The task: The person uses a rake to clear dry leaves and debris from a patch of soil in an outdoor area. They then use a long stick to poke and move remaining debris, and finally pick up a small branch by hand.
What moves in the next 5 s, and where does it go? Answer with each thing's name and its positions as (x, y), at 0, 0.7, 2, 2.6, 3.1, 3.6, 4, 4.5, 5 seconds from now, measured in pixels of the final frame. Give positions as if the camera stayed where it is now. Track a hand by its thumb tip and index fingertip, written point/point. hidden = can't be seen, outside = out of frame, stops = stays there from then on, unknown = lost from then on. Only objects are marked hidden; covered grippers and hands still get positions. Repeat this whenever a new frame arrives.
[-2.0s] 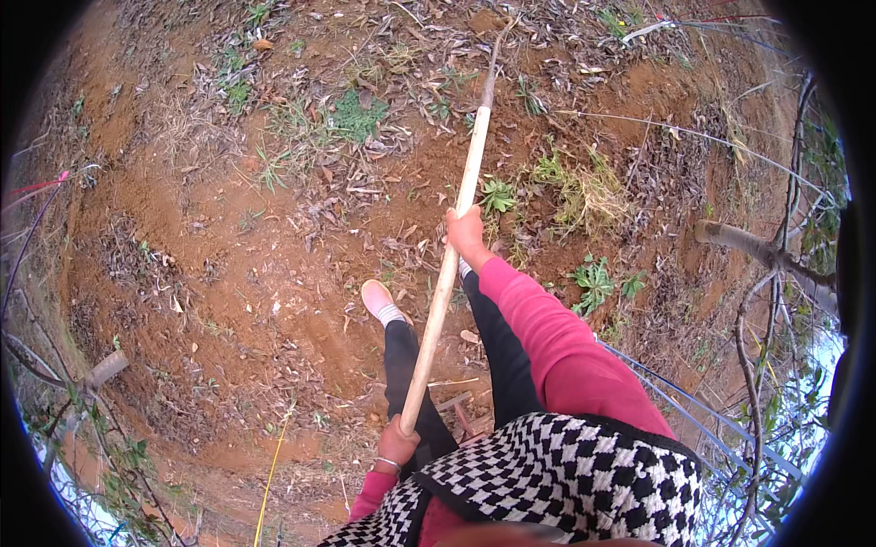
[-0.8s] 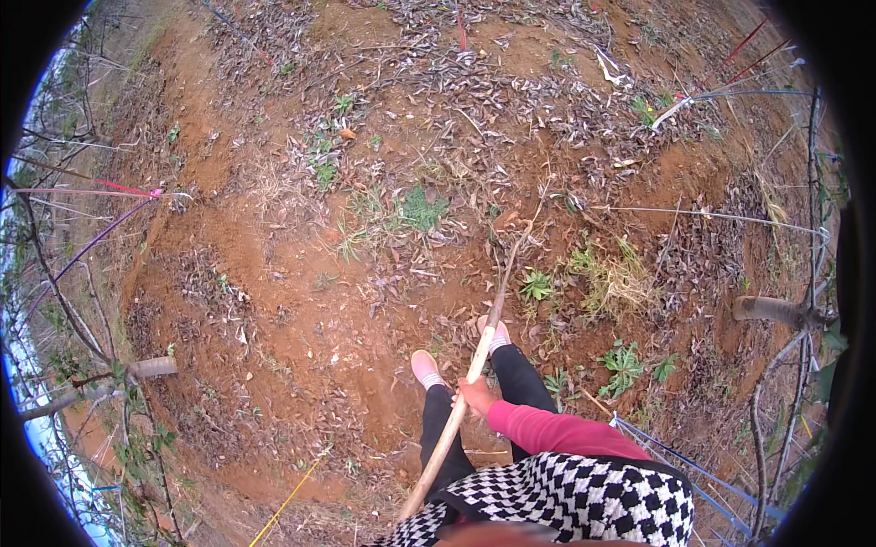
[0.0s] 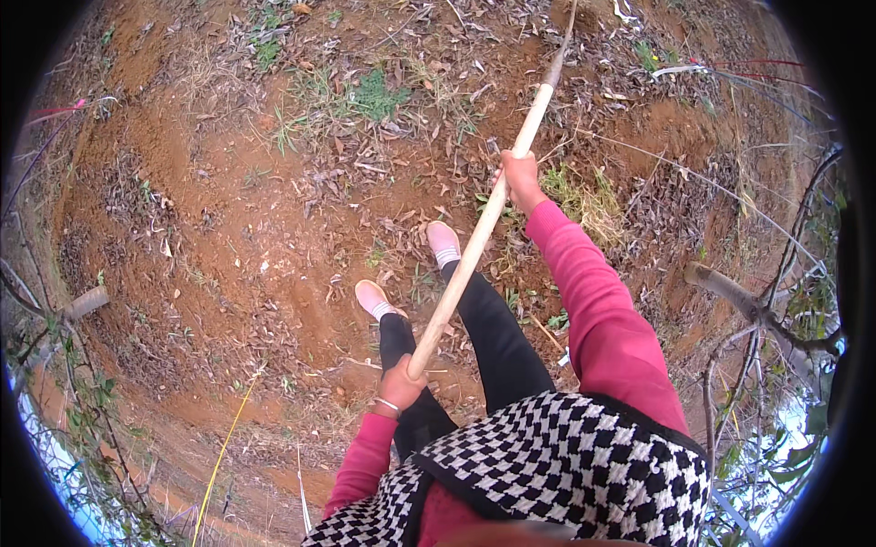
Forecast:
long wooden-handled hoe: (501, 189) (407, 316) (415, 288) (440, 195) (396, 284) (392, 325) (425, 228) (402, 319) (393, 230)
left hand: (419, 375)/(409, 370) (370, 507)/(365, 500) (383, 463)/(376, 454) (397, 402)/(391, 396) (393, 477)/(388, 471) (398, 506)/(392, 498) (408, 413)/(403, 408) (397, 500)/(392, 492) (400, 423)/(394, 418)
right hand: (497, 157)/(501, 163) (383, 355)/(393, 354) (401, 286)/(410, 286) (425, 207)/(430, 211) (377, 321)/(391, 317) (374, 356)/(379, 355) (417, 190)/(422, 196) (381, 341)/(389, 339) (381, 233)/(391, 232)

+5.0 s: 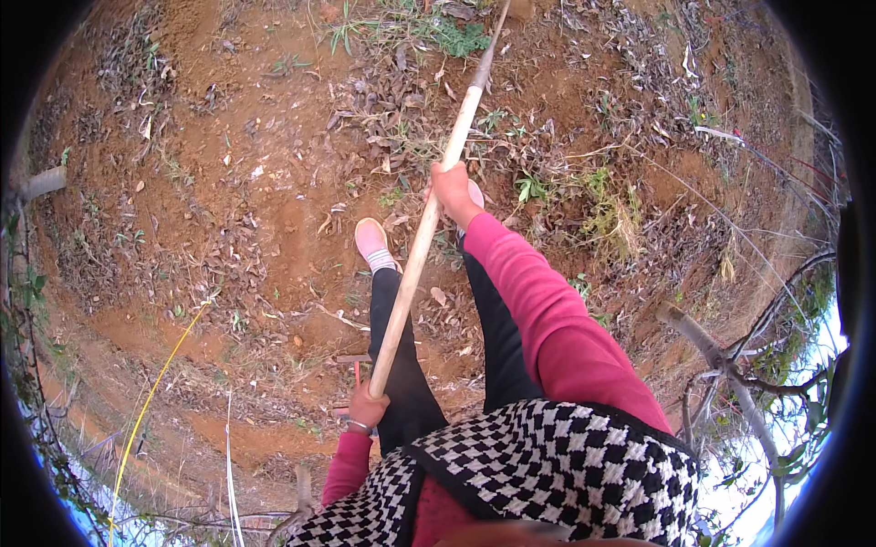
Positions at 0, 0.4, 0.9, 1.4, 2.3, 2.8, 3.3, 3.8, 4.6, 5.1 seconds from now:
long wooden-handled hoe: (446, 167) (378, 285) (442, 180) (431, 217) (384, 258) (404, 215) (396, 256) (373, 265) (324, 187) (355, 273)
left hand: (384, 393)/(377, 386) (375, 496)/(366, 489) (378, 398)/(372, 386) (361, 425)/(354, 414) (390, 475)/(384, 468) (378, 428)/(372, 417) (391, 470)/(383, 460) (387, 472)/(378, 464) (395, 406)/(392, 406) (428, 472)/(424, 468)
right hand: (432, 165)/(441, 169) (360, 326)/(374, 322) (422, 184)/(435, 187) (410, 231)/(420, 232) (366, 299)/(379, 296) (389, 231)/(403, 227) (375, 292)/(386, 289) (353, 303)/(367, 299) (311, 211)/(325, 205) (341, 318)/(352, 311)

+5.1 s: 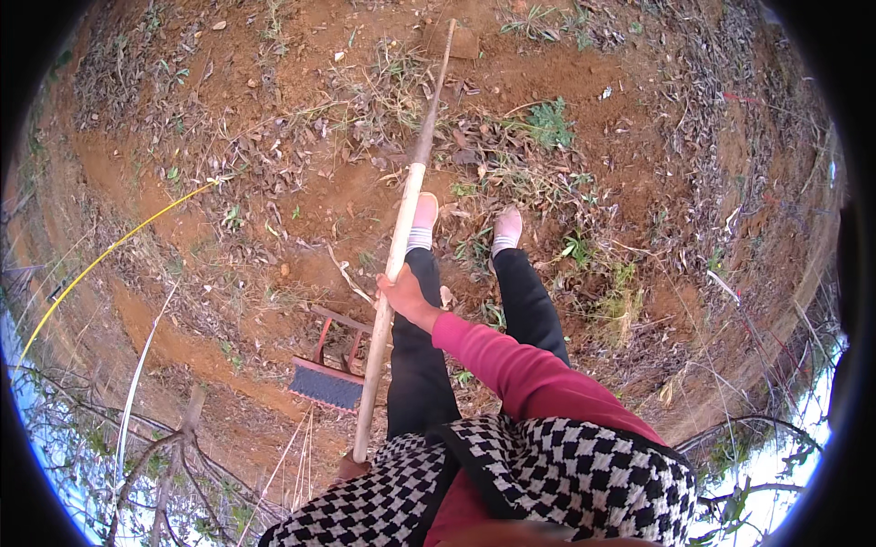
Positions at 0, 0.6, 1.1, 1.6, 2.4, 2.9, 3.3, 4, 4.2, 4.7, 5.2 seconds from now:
long wooden-handled hoe: (401, 238) (400, 236) (469, 183) (460, 201) (478, 217) (483, 186) (406, 223) (445, 207) (475, 170) (449, 218) (424, 161)
left hand: (370, 458)/(366, 452) (373, 461)/(370, 458) (381, 392)/(377, 382) (364, 412)/(360, 406) (359, 414)/(354, 401) (376, 385)/(372, 377) (346, 458)/(340, 452) (364, 423)/(358, 418) (382, 375)/(376, 369) (367, 434)/(360, 428) (386, 366)/(375, 357)
right hand: (377, 275)/(388, 273) (383, 275)/(398, 270) (448, 196)/(460, 199) (435, 225)/(446, 225) (455, 233)/(464, 235) (463, 193)/(473, 198) (383, 271)/(396, 273) (418, 236)/(432, 237) (457, 178)/(468, 180) (415, 257)/(428, 260) (401, 188)/(420, 187)

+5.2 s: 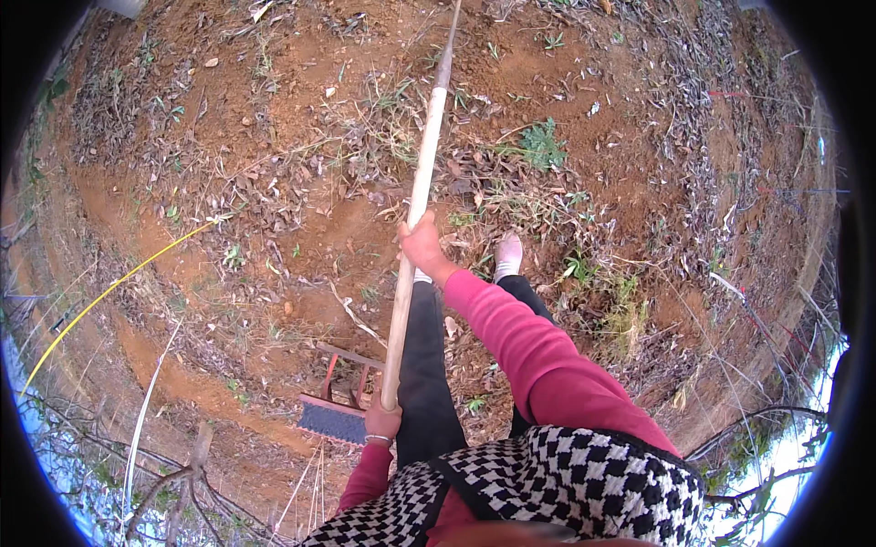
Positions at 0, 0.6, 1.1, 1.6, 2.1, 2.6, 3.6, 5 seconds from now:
long wooden-handled hoe: (420, 194) (448, 178) (526, 212) (495, 236) (585, 184) (519, 277) (528, 361) (533, 328)
small red folding stool with dark seat: (342, 398) (342, 398) (342, 398) (342, 398) (342, 398) (342, 398) (343, 395) (354, 321)
left hand: (395, 400)/(384, 391) (387, 393)/(372, 390) (459, 363)/(452, 358) (386, 457)/(376, 443) (467, 344)/(460, 333) (396, 449)/(389, 436) (343, 415)/(340, 409) (348, 314)/(344, 311)
right hand: (400, 223)/(418, 221) (424, 208)/(429, 209) (534, 158)/(541, 168) (471, 256)/(480, 261) (571, 177)/(572, 189) (493, 289)/(504, 290) (541, 294)/(544, 299) (534, 295)/(535, 302)

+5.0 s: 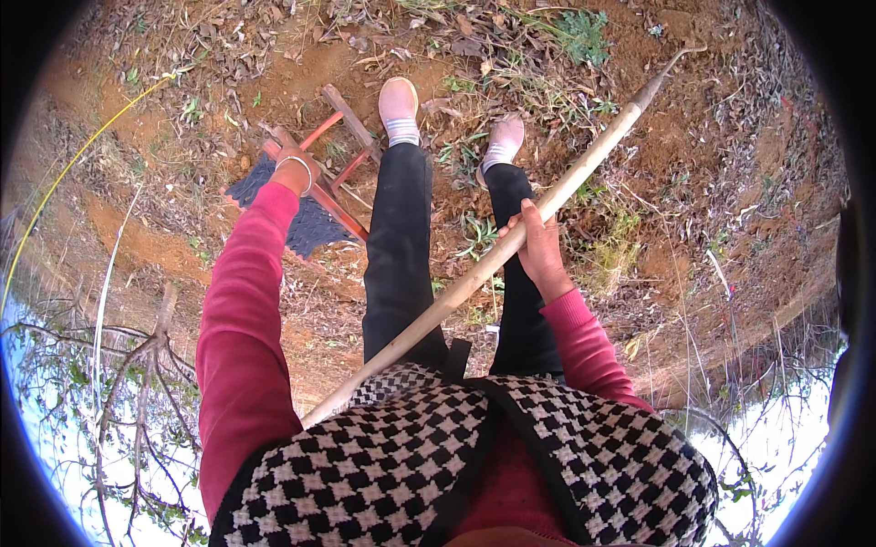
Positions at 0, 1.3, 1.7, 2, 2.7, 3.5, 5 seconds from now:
long wooden-handled hoe: (513, 241) (486, 52) (413, 35) (386, 33) outside outside outside
small red folding stool with dark seat: (308, 185) (354, 191) (354, 191) (329, 185) (389, 188) (443, 93) (581, 92)
left hand: (301, 176)/(298, 171) (262, 183)/(240, 168) (194, 162)/(182, 162) (177, 192)/(158, 192) (175, 247)/(140, 264) (125, 52)/(108, 47) outside
right hand: (525, 201)/(524, 210) (516, 204)/(523, 210) (385, 188)/(398, 179) (323, 216)/(332, 201) (361, 219)/(370, 205) (423, 131)/(436, 124) (616, 27)/(600, 23)

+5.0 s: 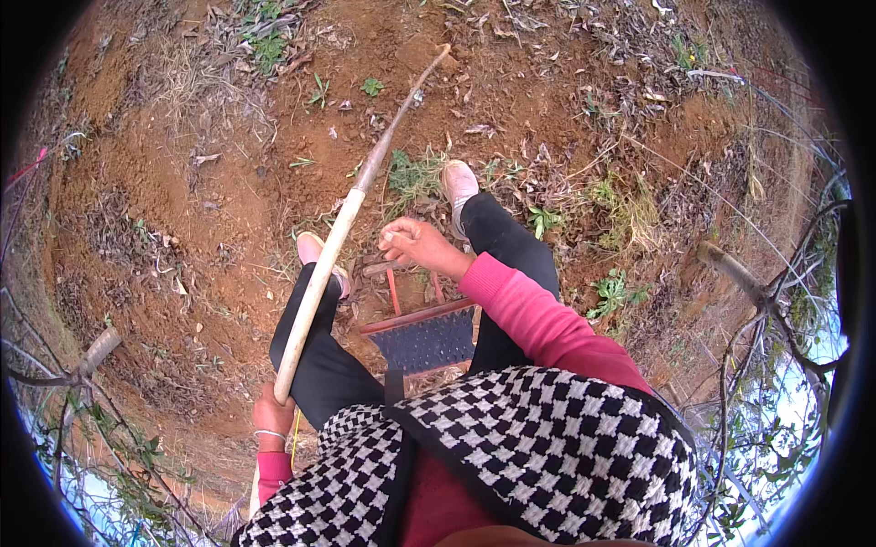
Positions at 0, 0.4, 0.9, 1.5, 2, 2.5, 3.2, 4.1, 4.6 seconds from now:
long wooden-handled hoe: (324, 267) (302, 230) (290, 223) (277, 274) (327, 298) (366, 327) (341, 293) (319, 260) (314, 263)
left hand: (289, 397)/(276, 390) (254, 361)/(243, 347) (238, 322)/(233, 314) (246, 330)/(246, 327) (308, 368)/(310, 374) (342, 408)/(334, 415) (328, 364)/(319, 365) (319, 403)/(303, 396) (331, 400)/(319, 397)
right hand: (385, 237)/(384, 237) (363, 169)/(360, 167) (338, 159)/(338, 148) (383, 215)/(380, 205) (381, 152)/(376, 154) (430, 162)/(415, 168) (356, 201)/(353, 204) (317, 210)/(319, 209) (309, 228)/(313, 223)

